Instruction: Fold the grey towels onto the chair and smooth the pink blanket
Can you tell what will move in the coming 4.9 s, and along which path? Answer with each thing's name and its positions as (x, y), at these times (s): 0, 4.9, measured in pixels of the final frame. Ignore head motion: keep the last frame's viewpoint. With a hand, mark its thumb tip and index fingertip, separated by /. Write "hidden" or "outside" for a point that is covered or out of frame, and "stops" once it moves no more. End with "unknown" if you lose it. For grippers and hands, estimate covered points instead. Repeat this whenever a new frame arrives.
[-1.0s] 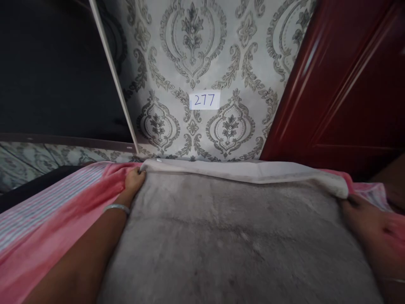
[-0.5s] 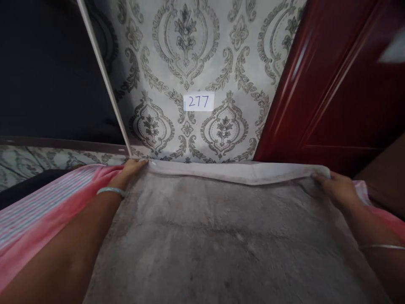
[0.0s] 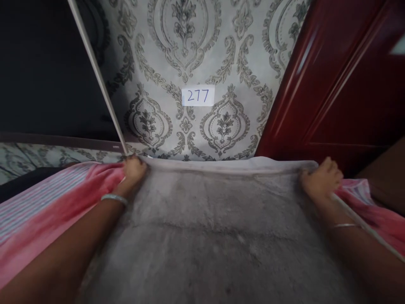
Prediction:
grey plush towel: (225, 235) (227, 249)

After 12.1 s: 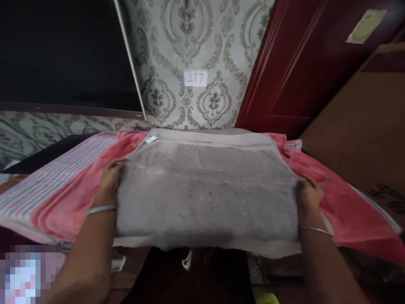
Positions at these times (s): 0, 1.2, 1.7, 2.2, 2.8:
grey plush towel: (208, 182) (201, 178) (191, 179) (200, 178) (211, 182)
right hand: (301, 181)/(299, 176) (305, 181)/(304, 177) (306, 182)/(304, 174) (295, 181)/(294, 169) (283, 185)/(278, 180)

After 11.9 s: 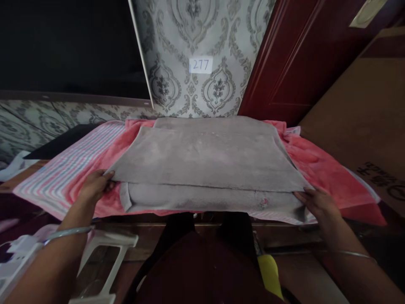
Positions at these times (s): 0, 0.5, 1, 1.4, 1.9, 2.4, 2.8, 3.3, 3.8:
left hand: (119, 173)/(113, 176) (160, 161)/(163, 161) (197, 143)/(198, 142) (196, 141)/(197, 135) (165, 144)/(162, 138) (157, 159)/(156, 151) (182, 184)/(183, 172) (223, 184)/(226, 178) (219, 180)/(225, 181)
right hand: (302, 181)/(309, 184) (262, 171)/(256, 164) (219, 144)/(214, 142) (212, 145)/(209, 139) (244, 151)/(243, 146) unknown

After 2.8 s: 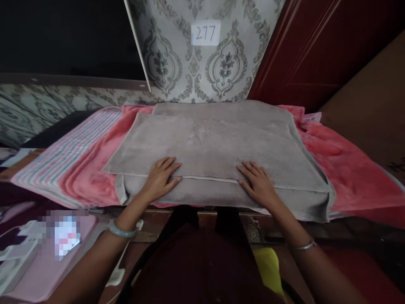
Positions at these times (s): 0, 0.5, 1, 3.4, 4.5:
grey plush towel: (214, 145) (214, 145) (214, 145) (209, 150) (221, 151)
left hand: (180, 177)/(182, 164) (225, 178)/(229, 171) (221, 174)/(228, 175) (203, 178)/(205, 163) (189, 171)/(190, 170)
right hand: (239, 179)/(235, 168) (264, 180)/(255, 170) (274, 182)/(261, 173) (305, 152)/(308, 154) (248, 167)/(246, 158)

